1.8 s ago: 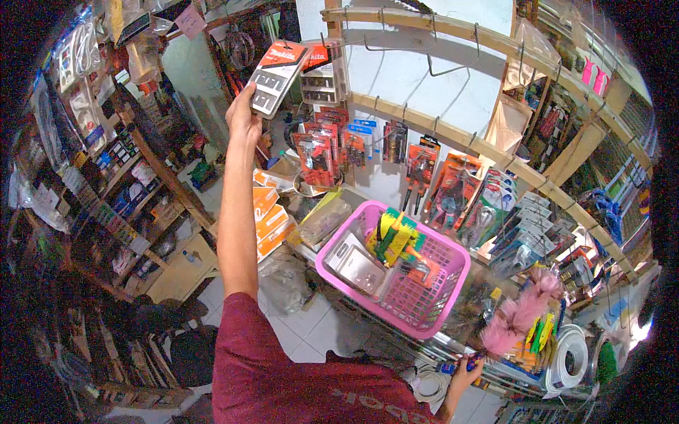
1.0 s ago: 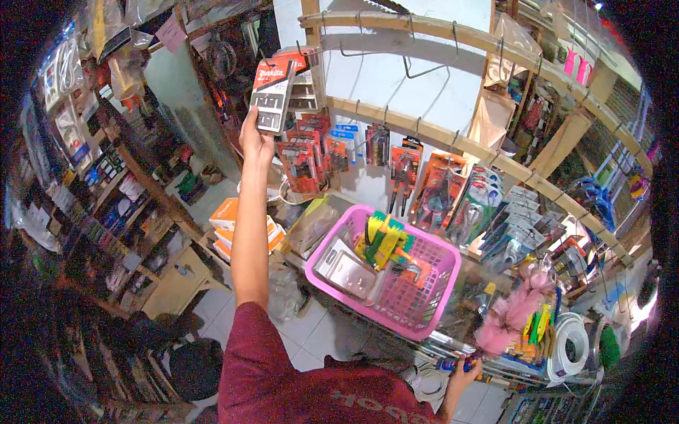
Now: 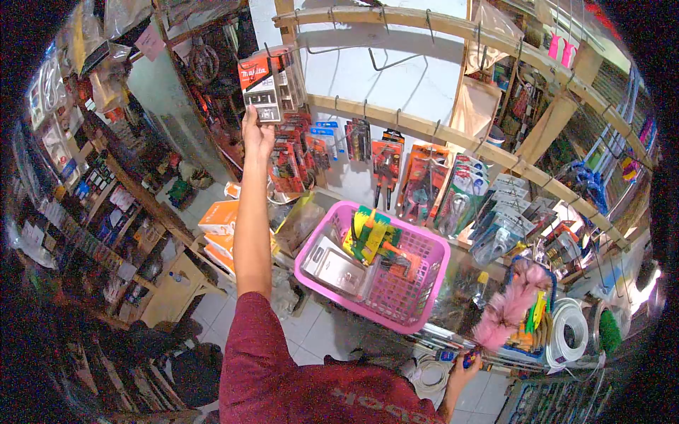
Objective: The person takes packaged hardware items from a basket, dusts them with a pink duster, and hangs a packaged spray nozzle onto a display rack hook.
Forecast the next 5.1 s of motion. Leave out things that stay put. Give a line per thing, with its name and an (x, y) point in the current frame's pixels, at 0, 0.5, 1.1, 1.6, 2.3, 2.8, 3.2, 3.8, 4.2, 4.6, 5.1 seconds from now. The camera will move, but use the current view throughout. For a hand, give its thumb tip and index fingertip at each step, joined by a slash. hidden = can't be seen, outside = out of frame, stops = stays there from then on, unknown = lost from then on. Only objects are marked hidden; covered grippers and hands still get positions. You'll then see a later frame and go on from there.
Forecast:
pink feather duster: (507, 311) (506, 309) (506, 308) (495, 312) (466, 311) (450, 304) (478, 306) (401, 306) (407, 302) (418, 296) (428, 287)
stack of yellow-green packaged spray nozzles: (370, 236) (370, 236) (370, 236) (370, 236) (377, 237) (374, 236) (360, 247) (385, 291) (375, 290) (381, 290) (406, 303)
left hand: (248, 106)/(255, 101) (249, 108)/(256, 101) (250, 107)/(256, 101) (259, 136)/(265, 133) (377, 261)/(371, 241) (372, 239)/(358, 227) (363, 241)/(357, 233) (357, 296)/(368, 275) (360, 296)/(376, 280) (368, 296)/(382, 278) (385, 306)/(402, 284)
right hand: (464, 353)/(470, 354) (464, 352)/(474, 351) (464, 351)/(472, 350) (455, 357)/(462, 356) (450, 350)/(452, 349) (450, 348)/(452, 345) (467, 348)/(468, 349) (439, 342)/(442, 337) (447, 338)/(447, 335) stops

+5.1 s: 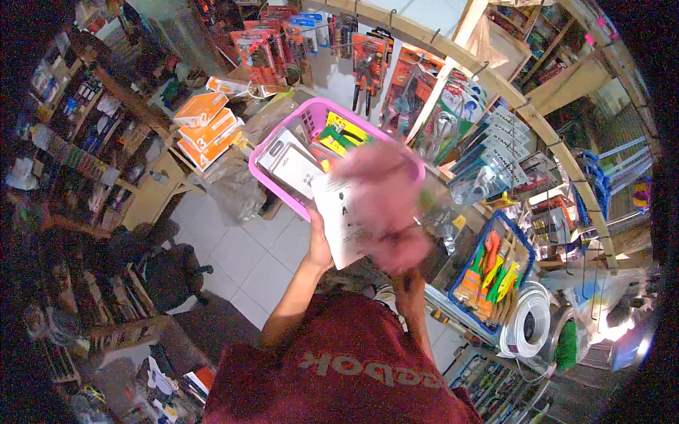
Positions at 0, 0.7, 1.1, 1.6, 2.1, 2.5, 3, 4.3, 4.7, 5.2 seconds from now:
pink feather duster: (386, 208) (384, 221) (414, 200) (403, 205) (348, 243) (367, 220) (337, 260) (358, 254) (408, 229) (399, 239)
stack of yellow-green packaged spray nozzles: (346, 215) (367, 235) (371, 237) (349, 237) (329, 222) (313, 225) (315, 217) (299, 173) (336, 163) (347, 169)
left hand: (309, 209)/(346, 192) (341, 226)/(365, 213) (343, 225)/(364, 214) (330, 226)/(353, 208) (297, 216)/(320, 204) (299, 203)/(322, 200) (296, 204)/(312, 199) (254, 192)/(305, 151) (296, 170)/(331, 147) (308, 174)/(340, 153)
right hand: (396, 274)/(400, 267) (415, 281)/(418, 270) (424, 272)/(426, 267) (430, 275)/(433, 264) (407, 277)/(407, 275) (415, 276)/(420, 272) (404, 276)/(406, 266) (403, 289)/(406, 285) (405, 293)/(411, 294) (414, 295)/(413, 302)

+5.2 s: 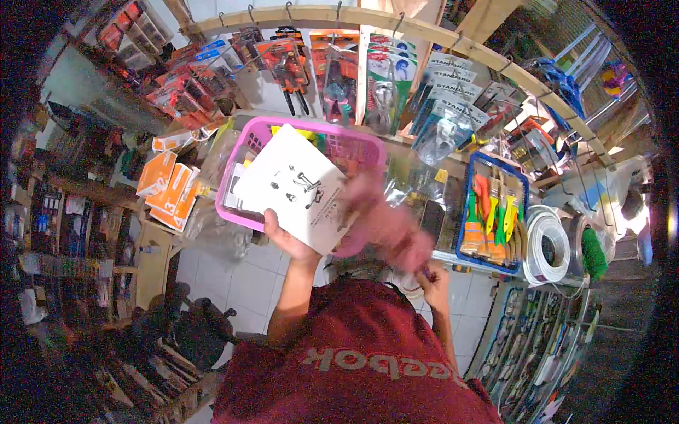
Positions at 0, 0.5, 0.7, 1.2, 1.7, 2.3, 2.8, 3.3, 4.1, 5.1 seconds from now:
pink feather duster: (385, 223) (370, 229) (390, 200) (383, 197) (388, 213) (406, 251) (405, 234) (435, 169) (388, 216) (387, 197)
stack of yellow-green packaged spray nozzles: (296, 189) (296, 202) (299, 205) (304, 210) (304, 204) (341, 229) (353, 241) (362, 239) (311, 245) (318, 237)
left hand: (261, 211)/(285, 174) (268, 231)/(285, 189) (275, 239)/(291, 195) (284, 242)/(305, 197) (274, 225)/(296, 188) (302, 202)/(333, 191) (316, 221)/(346, 210) (354, 250)/(354, 220) (332, 265)/(310, 233) (330, 261)/(311, 228)
right hand: (421, 271)/(423, 277) (415, 270)/(419, 271) (413, 268)/(414, 268) (414, 267)/(415, 264) (424, 269)/(426, 266) (460, 279)/(464, 270) (461, 268)/(464, 258) (457, 242)/(460, 243) (445, 257)/(449, 256) (439, 267)/(441, 255)

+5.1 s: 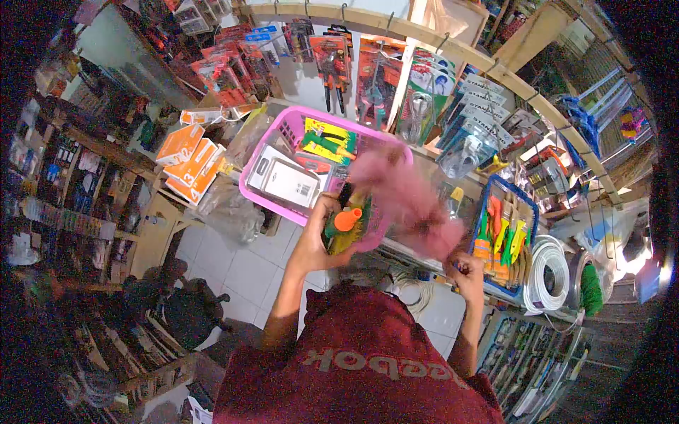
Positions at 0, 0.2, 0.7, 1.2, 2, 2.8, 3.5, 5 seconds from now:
pink feather duster: (408, 201) (408, 200) (408, 202) (399, 215) (401, 197) (421, 205) (438, 198) (415, 190)
stack of yellow-green packaged spray nozzles: (347, 222) (349, 223) (346, 232) (342, 213) (352, 210) (364, 223) (393, 217) (311, 175)
left hand: (354, 247)/(342, 210) (354, 248)/(343, 214) (352, 255)/(342, 224) (350, 230)/(329, 203) (358, 223)/(355, 199) (365, 233)/(353, 227) (394, 233)/(374, 224) (286, 175)/(302, 158)
right hand: (448, 275)/(451, 264) (452, 266)/(456, 261) (448, 265)/(452, 261) (444, 277)/(447, 273) (447, 261)/(450, 261) (462, 273)/(460, 270) (475, 261)/(478, 253) (444, 257)/(446, 252)

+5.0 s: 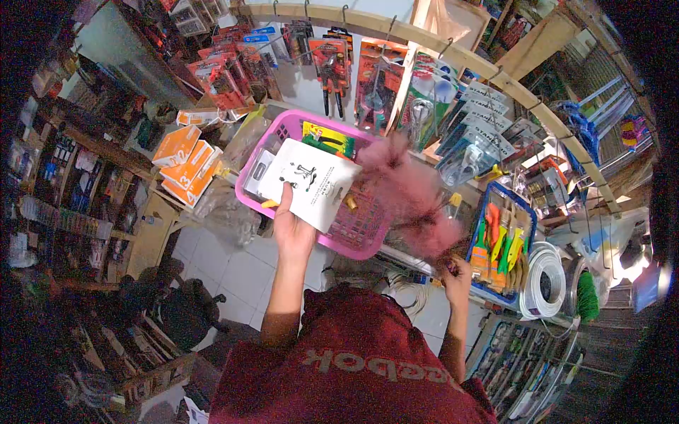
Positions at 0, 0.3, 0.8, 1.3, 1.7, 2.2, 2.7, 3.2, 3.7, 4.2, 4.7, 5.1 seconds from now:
pink feather duster: (414, 198) (378, 225) (407, 207) (391, 237) (417, 228) (368, 269) (400, 191) (376, 229) (432, 168) (466, 173) (410, 215) (384, 240)
stack of yellow-green packaged spray nozzles: (308, 184) (307, 184) (314, 184) (321, 183) (335, 201) (335, 228) (318, 234) (325, 230) (379, 230) (388, 236) (391, 236) (394, 245)
right hand: (441, 266)/(443, 261) (424, 282)/(426, 274) (437, 278)/(438, 277) (431, 297)/(431, 291) (456, 287)/(458, 291) (444, 281)/(446, 276) (447, 260)/(451, 248) (433, 268)/(432, 268) (392, 263)/(409, 258) (421, 254)/(428, 253) (438, 281)/(437, 280) (436, 289)/(432, 281)

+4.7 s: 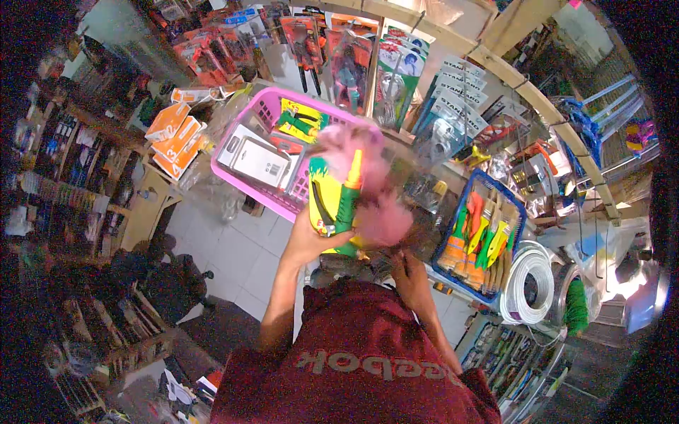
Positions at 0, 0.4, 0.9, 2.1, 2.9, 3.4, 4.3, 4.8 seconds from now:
pink feather duster: (368, 191) (338, 214) (325, 196) (376, 174) (348, 205) (338, 196) (331, 181) (343, 176)
stack of yellow-green packaged spray nozzles: (336, 207) (341, 218) (320, 206) (291, 169) (292, 155) (287, 140) (292, 146) (294, 153)
left hand: (351, 231)/(340, 203) (338, 255)/(338, 226) (320, 242)/(321, 211) (295, 210)/(290, 169) (303, 179)/(294, 155) (297, 159)/(294, 149) (304, 163)/(307, 160) (296, 164)/(301, 155)
right hand: (394, 264)/(396, 264) (391, 273)/(390, 265) (378, 255)/(381, 256) (365, 250)/(360, 254) (367, 266)/(365, 278) (361, 259)/(351, 263) (340, 257)/(341, 248) (352, 248)/(352, 247)

